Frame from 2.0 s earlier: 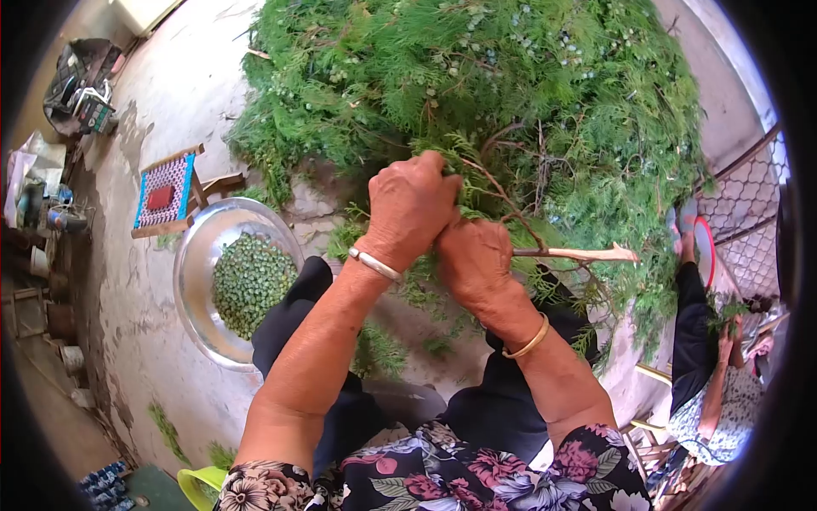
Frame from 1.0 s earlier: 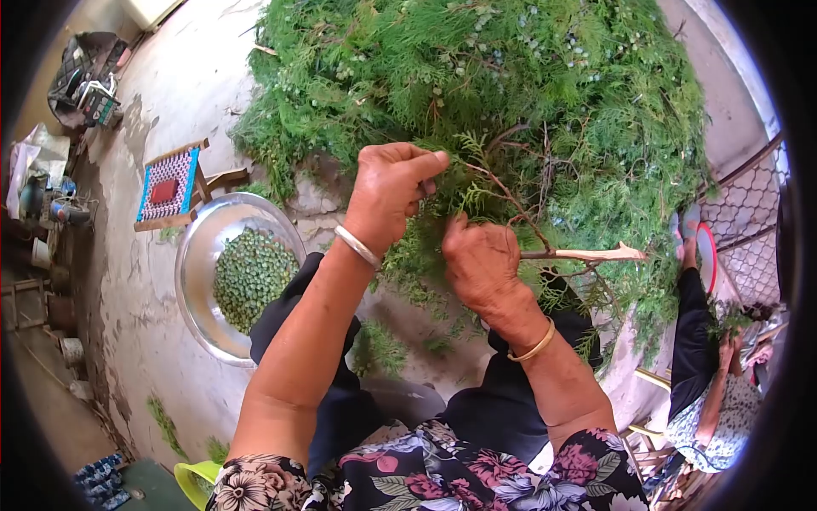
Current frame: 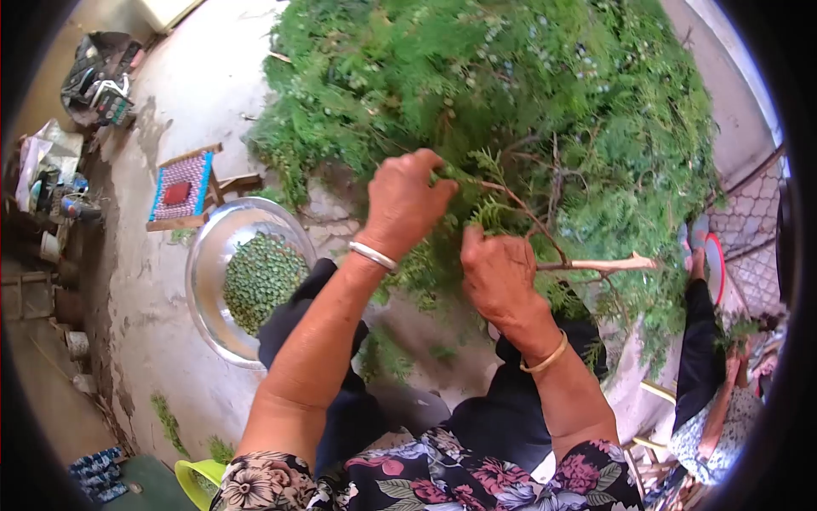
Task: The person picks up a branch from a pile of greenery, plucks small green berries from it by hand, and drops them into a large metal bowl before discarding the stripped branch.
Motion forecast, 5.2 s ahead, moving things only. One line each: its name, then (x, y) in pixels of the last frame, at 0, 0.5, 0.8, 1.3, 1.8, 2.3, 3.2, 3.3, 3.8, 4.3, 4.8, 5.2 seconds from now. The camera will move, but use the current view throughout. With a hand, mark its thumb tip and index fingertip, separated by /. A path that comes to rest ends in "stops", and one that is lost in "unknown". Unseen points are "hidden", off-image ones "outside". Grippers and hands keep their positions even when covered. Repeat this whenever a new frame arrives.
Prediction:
leafy cypress branch: (485, 227) (474, 212) (471, 207) (455, 190) (450, 178) (445, 154) (460, 165) (455, 163) (448, 161) (433, 160) (457, 125) (460, 122)
handful of small green berries: hidden hidden hidden hidden hidden (395, 152) (324, 174) (327, 172) (344, 167) (362, 162) (274, 139) (286, 153)
left hand: (451, 184)/(435, 168) (411, 169)/(400, 165) (390, 155)/(385, 157) (200, 208)/(203, 213) (205, 263)/(180, 263) (404, 159)/(403, 159) (311, 142)/(322, 139) (366, 162)/(367, 161) (404, 163)/(379, 164) (353, 128)/(364, 134) (249, 127)/(267, 130) (339, 150)/(340, 143)
right hand: (476, 256)/(478, 243) (490, 242)/(490, 230) (479, 230)/(481, 223) (519, 209)/(527, 202) (505, 194)/(512, 191) (497, 186)/(502, 178) (522, 198)/(520, 195) (518, 196)/(518, 193) (502, 193)/(504, 188) (507, 193)/(507, 192) (526, 185)/(525, 185) (533, 179)/(529, 177)

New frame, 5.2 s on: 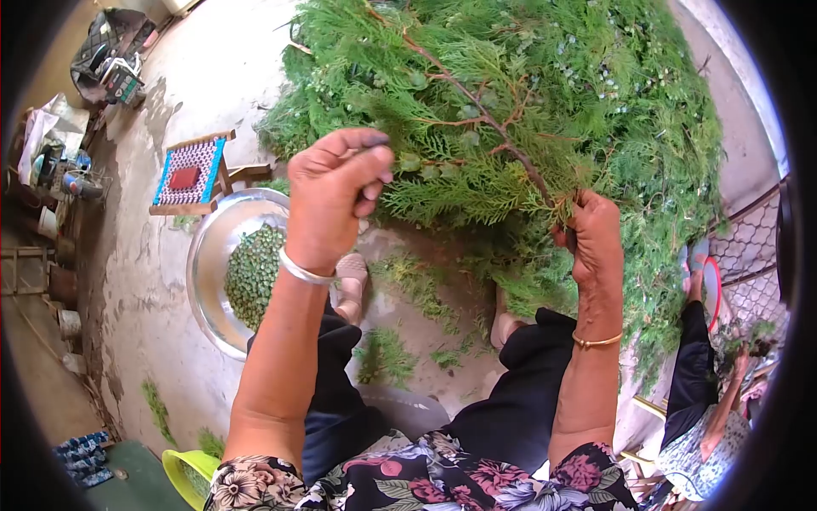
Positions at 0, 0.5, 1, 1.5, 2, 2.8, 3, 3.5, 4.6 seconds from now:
leafy cypress branch: (495, 134) (490, 129) (480, 144) (454, 141) (451, 133) (433, 160) (428, 165) (458, 165) (490, 211)
handful of small green berries: (322, 148) (348, 176) hidden hidden hidden hidden hidden hidden hidden
left hand: (384, 152)/(383, 144) (330, 131)/(363, 143) (299, 149)/(309, 147) (284, 187)/(277, 174) (378, 182)/(359, 165) (370, 151)/(380, 156) (369, 155)/(378, 156) (383, 167)/(392, 169) (451, 223)/(464, 201)
right hand: (562, 197)/(557, 195) (557, 194)/(554, 192) (550, 193)/(544, 189) (529, 187)/(524, 184) (521, 179)/(517, 183) (506, 176)/(498, 194) (525, 178)/(523, 171) (560, 177)/(561, 169) (514, 210)/(514, 206)

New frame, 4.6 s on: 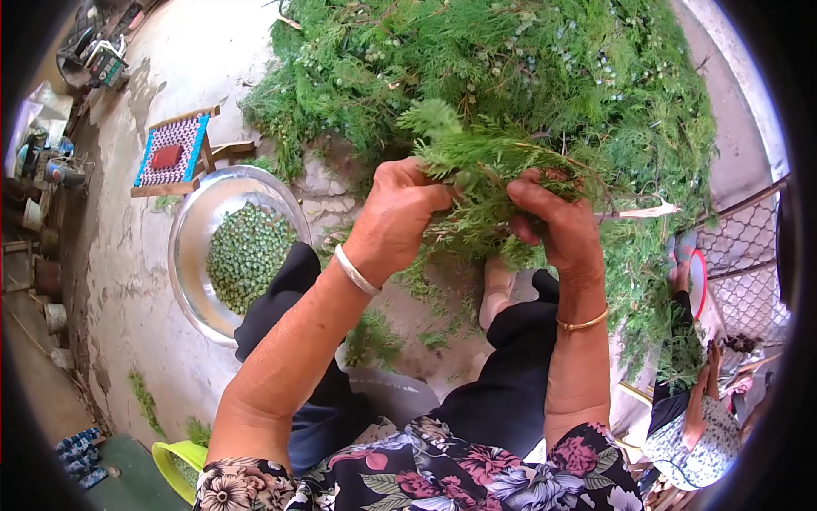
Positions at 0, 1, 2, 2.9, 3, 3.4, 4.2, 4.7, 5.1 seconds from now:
leafy cypress branch: (492, 185) (485, 181) (470, 196) (482, 191) (481, 193) (484, 196) (489, 206) (493, 218) (501, 195)
handful of small green berries: hidden hidden hidden hidden hidden hidden (429, 233) (364, 206) hidden
left hand: (450, 197)/(464, 175) (472, 185)/(477, 158) (426, 199)/(432, 186) (471, 218)/(461, 199) (471, 225)/(460, 200) (458, 215)/(463, 204) (462, 202)/(465, 219) (389, 201)/(410, 192) (212, 200)/(187, 208)
right hand: (518, 185)/(517, 181) (510, 190)/(503, 177) (510, 227)/(500, 194) (508, 187)/(499, 188) (505, 191)/(502, 187) (497, 185)/(491, 198) (505, 198)/(492, 197) (561, 164)/(568, 185) (580, 154)/(582, 175)

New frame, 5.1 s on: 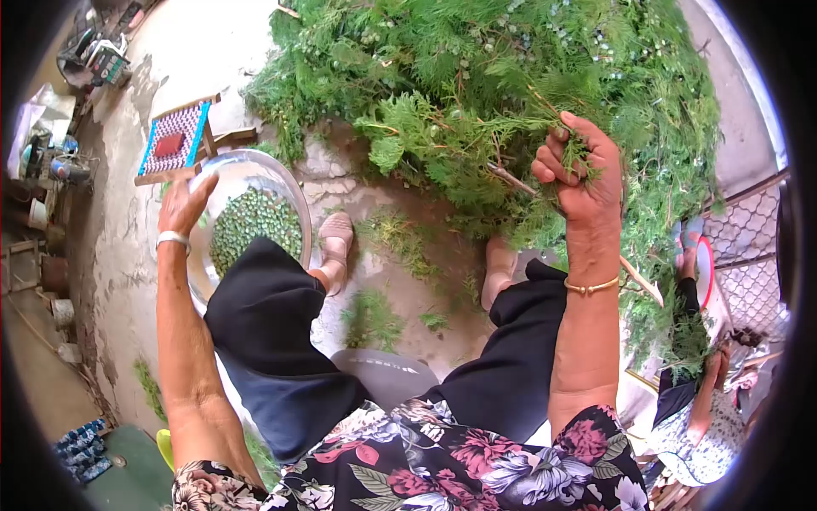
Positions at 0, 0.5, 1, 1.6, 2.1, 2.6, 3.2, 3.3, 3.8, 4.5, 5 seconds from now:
leafy cypress branch: (492, 160) (518, 169) (476, 178) (404, 345) (389, 338) (377, 360) (402, 331) (404, 327) (403, 308) stops
left hand: (211, 179)/(187, 188) (398, 197)/(404, 207) (370, 191)/(394, 169) (421, 385)/(418, 362) (335, 433)/(332, 406) (375, 413)/(367, 400) (371, 414)/(367, 411) (355, 413)/(359, 413) (371, 420)/(371, 415) (373, 406)/(369, 393) (381, 417)/(375, 406)
right hand: (569, 115)/(573, 135) (513, 128)/(508, 137) (617, 283)/(590, 247) (475, 463)/(503, 432) (455, 398)/(460, 373) (407, 420)/(407, 406) (381, 415)/(381, 406) (386, 416)/(384, 407) (401, 415)/(399, 405) (392, 395)/(395, 390) (397, 403)/(392, 406)

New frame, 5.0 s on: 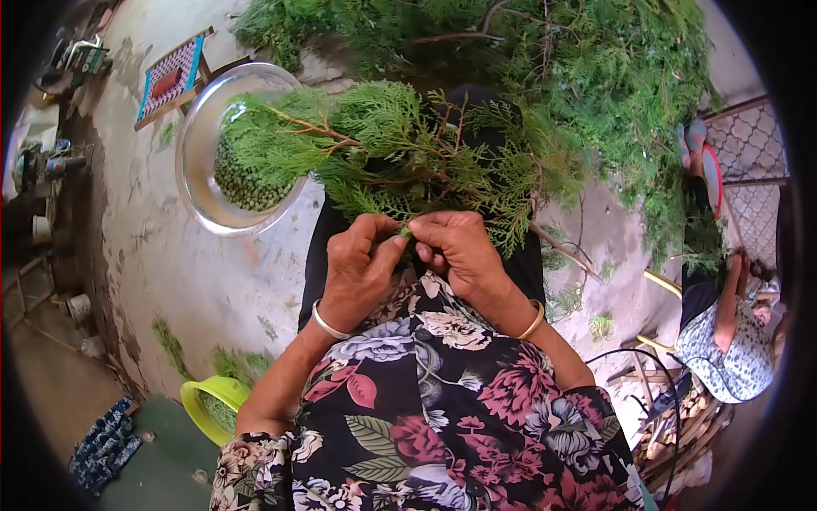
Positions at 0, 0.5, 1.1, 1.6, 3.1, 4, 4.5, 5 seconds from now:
leafy cypress branch: (408, 160) (408, 160) (413, 156) (412, 166) (398, 186) (399, 179) (395, 171) (401, 165)
left hand: (399, 243)/(391, 230) (397, 254)/(397, 240) (385, 238)/(382, 214) (400, 253)/(400, 247) (420, 234)/(426, 231) (196, 187)/(163, 166) (402, 218)/(399, 195) (418, 193)/(416, 182)
right hand: (415, 222)/(410, 232) (422, 222)/(427, 237) (431, 217)/(425, 213) (436, 217)/(426, 215) (434, 213)/(425, 220) (472, 211)/(482, 182) (424, 185)/(428, 171) (454, 144)/(445, 157)

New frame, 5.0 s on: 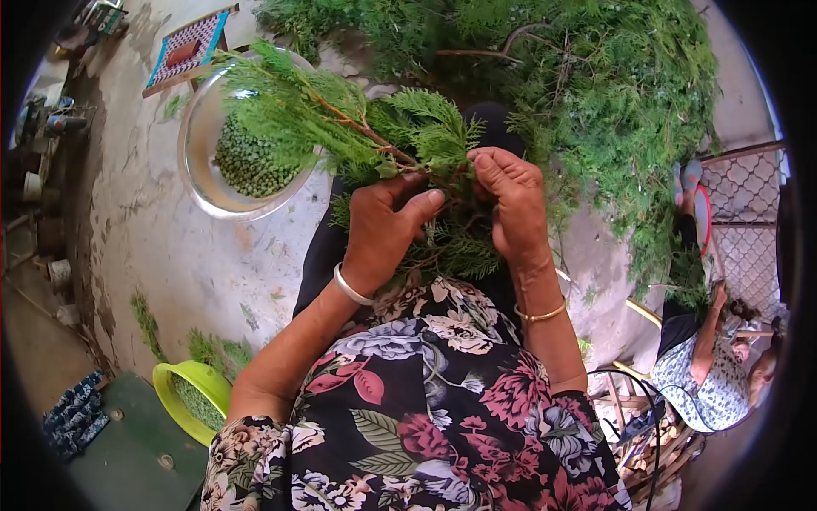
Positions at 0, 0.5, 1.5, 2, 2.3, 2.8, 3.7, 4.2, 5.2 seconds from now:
leafy cypress branch: (428, 169) (426, 171) (432, 176) (431, 192) (428, 184) (438, 184) (438, 189) (437, 191) (423, 173)
left hand: (440, 197)/(437, 187) (431, 204)/(438, 191) (444, 212)/(448, 196) (408, 202)/(411, 195) (391, 207)/(398, 201) (425, 181)/(425, 172) (419, 177)/(412, 169) (360, 135)/(382, 150) (375, 220)/(368, 214)
right hand: (480, 156)/(469, 167) (512, 169)/(501, 171) (506, 192)/(500, 183) (500, 184)/(495, 177) (463, 180)/(470, 177) (487, 171)/(481, 170) (486, 168)/(477, 178) (486, 168)/(479, 175) (493, 163)/(492, 169)

